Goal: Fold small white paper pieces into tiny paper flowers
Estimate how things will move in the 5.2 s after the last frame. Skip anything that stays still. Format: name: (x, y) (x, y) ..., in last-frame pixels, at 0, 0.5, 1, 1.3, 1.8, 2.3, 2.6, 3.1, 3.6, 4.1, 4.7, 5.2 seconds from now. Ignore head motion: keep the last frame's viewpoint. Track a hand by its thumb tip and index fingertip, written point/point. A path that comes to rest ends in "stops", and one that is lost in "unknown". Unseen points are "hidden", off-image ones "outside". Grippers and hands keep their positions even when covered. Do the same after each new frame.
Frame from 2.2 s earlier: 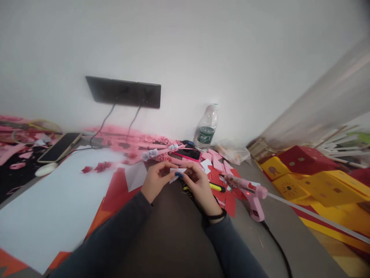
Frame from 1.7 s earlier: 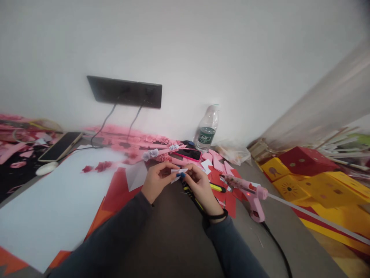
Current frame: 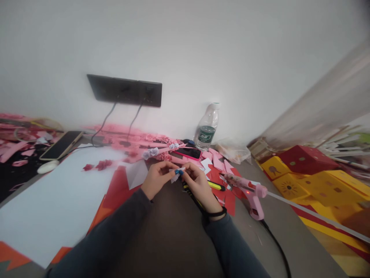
left hand: (180, 171)/(178, 170) (180, 170)/(178, 167) (180, 176)/(177, 164) (176, 171)/(177, 170) (178, 171)/(179, 169) (180, 173)/(179, 168) (180, 173)/(180, 168) (181, 172)/(177, 172) (181, 171)/(174, 168) (177, 165)/(174, 158) (179, 171)/(174, 172) (181, 173)/(179, 170)

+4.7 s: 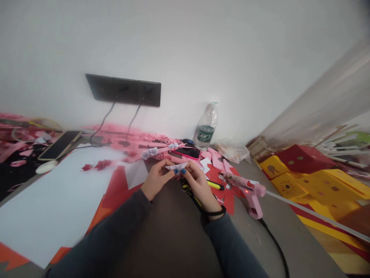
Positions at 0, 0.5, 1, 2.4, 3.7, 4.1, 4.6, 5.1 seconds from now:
left hand: (179, 171)/(174, 171) (181, 172)/(178, 170) (178, 169)/(178, 176) (179, 168)/(174, 168) (178, 171)/(173, 171) (167, 155)/(174, 166) (174, 166)/(170, 166) (178, 169)/(175, 168)

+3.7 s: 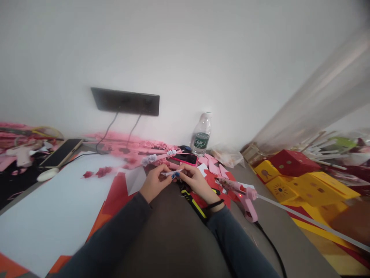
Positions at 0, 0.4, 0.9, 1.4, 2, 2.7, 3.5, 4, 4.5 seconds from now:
left hand: (176, 177)/(171, 177) (166, 161)/(172, 172) (173, 171)/(169, 172) (176, 175)/(174, 174) (175, 175)/(177, 174) (175, 176)/(178, 176) (175, 176)/(179, 177) (180, 183)/(178, 181) (178, 179)/(166, 175)

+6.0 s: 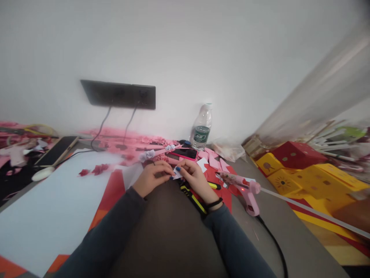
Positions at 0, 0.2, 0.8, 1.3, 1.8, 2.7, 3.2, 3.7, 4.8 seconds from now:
left hand: (170, 175)/(175, 177) (173, 174)/(172, 174) (175, 170)/(172, 168) (175, 172)/(174, 171) (174, 170)/(168, 170) (174, 172)/(173, 171) (179, 173)/(174, 176) (180, 177)/(177, 180) (181, 180)/(180, 185)

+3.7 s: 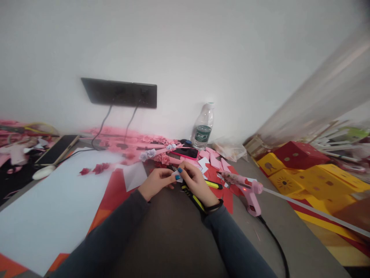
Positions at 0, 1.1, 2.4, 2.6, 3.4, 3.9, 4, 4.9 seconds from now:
small folded white paper: (178, 177) (177, 177) (175, 170) (175, 169) (173, 168) (172, 169) (172, 169) (176, 170)
left hand: (181, 177)/(178, 180) (183, 179)/(181, 184) (177, 171)/(181, 173) (176, 171)/(181, 171) (174, 168)/(178, 167) (177, 170)/(179, 170) (176, 170)/(179, 170) (180, 174)/(182, 171)
right hand: (179, 168)/(180, 176) (178, 168)/(181, 175) (174, 172)/(173, 166) (177, 172)/(172, 165) (180, 169)/(171, 164) (177, 168)/(173, 164) (178, 168)/(173, 164) (183, 168)/(176, 165)

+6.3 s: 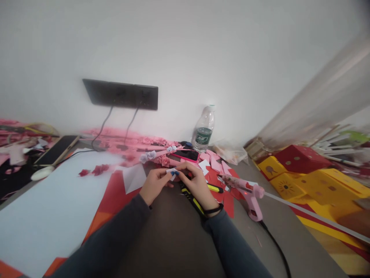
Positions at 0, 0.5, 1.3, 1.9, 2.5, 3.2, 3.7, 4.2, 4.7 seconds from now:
left hand: (178, 173)/(179, 174) (180, 176)/(180, 180) (175, 171)/(175, 176) (174, 174)/(171, 175) (168, 174)/(171, 172) (168, 174)/(172, 169) (171, 172)/(175, 166) (170, 173)/(174, 165) (170, 172)/(173, 170)
right hand: (177, 171)/(175, 171) (176, 171)/(176, 175) (174, 172)/(178, 180) (176, 176)/(179, 181) (174, 176)/(178, 183) (175, 174)/(178, 177) (175, 171)/(179, 177) (175, 174)/(179, 178) (174, 175)/(178, 180)

